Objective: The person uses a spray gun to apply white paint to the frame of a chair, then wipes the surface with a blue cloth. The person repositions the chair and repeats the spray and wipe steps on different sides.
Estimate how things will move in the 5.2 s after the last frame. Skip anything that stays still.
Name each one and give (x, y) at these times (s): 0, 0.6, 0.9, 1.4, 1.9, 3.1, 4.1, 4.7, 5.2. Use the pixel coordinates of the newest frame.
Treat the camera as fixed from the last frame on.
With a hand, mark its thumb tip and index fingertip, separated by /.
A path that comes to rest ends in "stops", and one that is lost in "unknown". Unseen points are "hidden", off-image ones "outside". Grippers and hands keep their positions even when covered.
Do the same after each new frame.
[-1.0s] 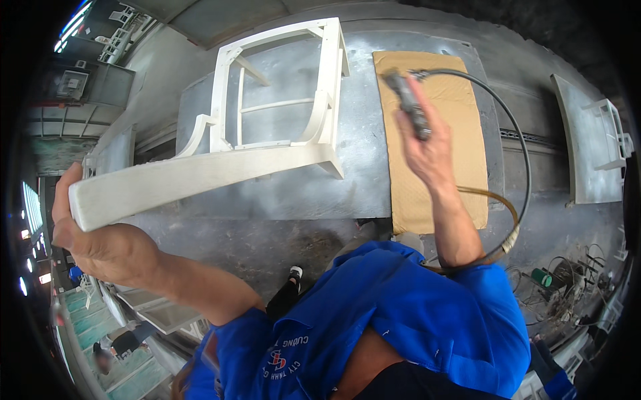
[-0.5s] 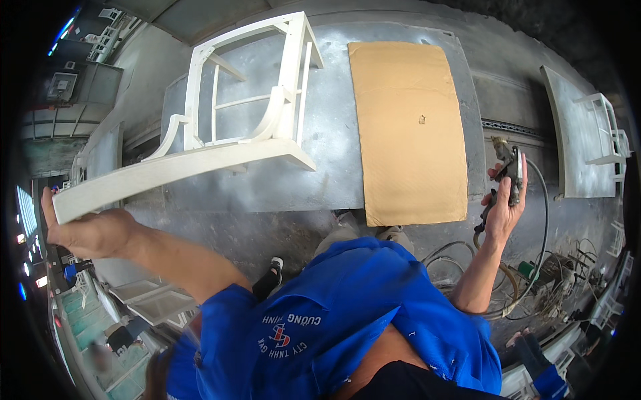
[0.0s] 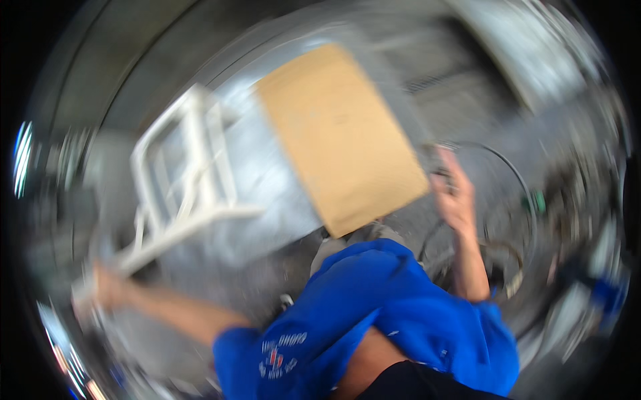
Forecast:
white wooden chair: (180, 205) (118, 197) stops
metal spray gun with hose: (444, 172) (394, 181) (406, 184) (453, 254) (436, 287) (442, 293) (281, 210) (275, 210) (281, 207)
blue cloth: hidden (494, 272) (494, 272) (494, 272) (494, 272) (529, 256) (124, 83) (132, 118) (148, 106)
left hand: (98, 245)/(74, 284) (157, 102)/(134, 100) (289, 104)/(288, 94) (449, 198)/(452, 197) (481, 249)/(488, 251) (522, 242)/(526, 242) (103, 93)/(104, 97) (120, 110)/(121, 113) (137, 96)/(132, 100)
right hand: (433, 178)/(438, 150) (380, 195)/(389, 166) (389, 193)/(404, 169) (436, 253)/(458, 250) (432, 281)/(441, 284) (437, 291)/(445, 291) (260, 219)/(301, 197) (255, 212)/(296, 199) (258, 209)/(301, 200)

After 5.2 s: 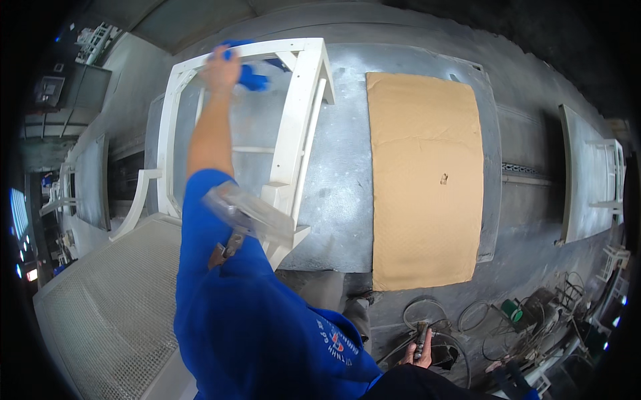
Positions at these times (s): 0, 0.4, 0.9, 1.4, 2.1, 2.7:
metal spray gun with hose: (421, 340) (414, 338) (420, 342) (442, 335) (429, 330) (441, 340)
blue cloth: (245, 70) (308, 51) (260, 49) (328, 79) (321, 136) (325, 66)
left hand: (238, 51)/(223, 47) (293, 64)/(290, 55) (296, 33)/(292, 27) (287, 100)/(290, 83) (328, 109)/(323, 106) (305, 61)/(299, 60)
right hand: (412, 343)/(427, 332) (407, 344)/(425, 329) (412, 346)/(430, 333) (434, 341)/(450, 323) (421, 335)/(436, 320) (434, 344)/(447, 330)

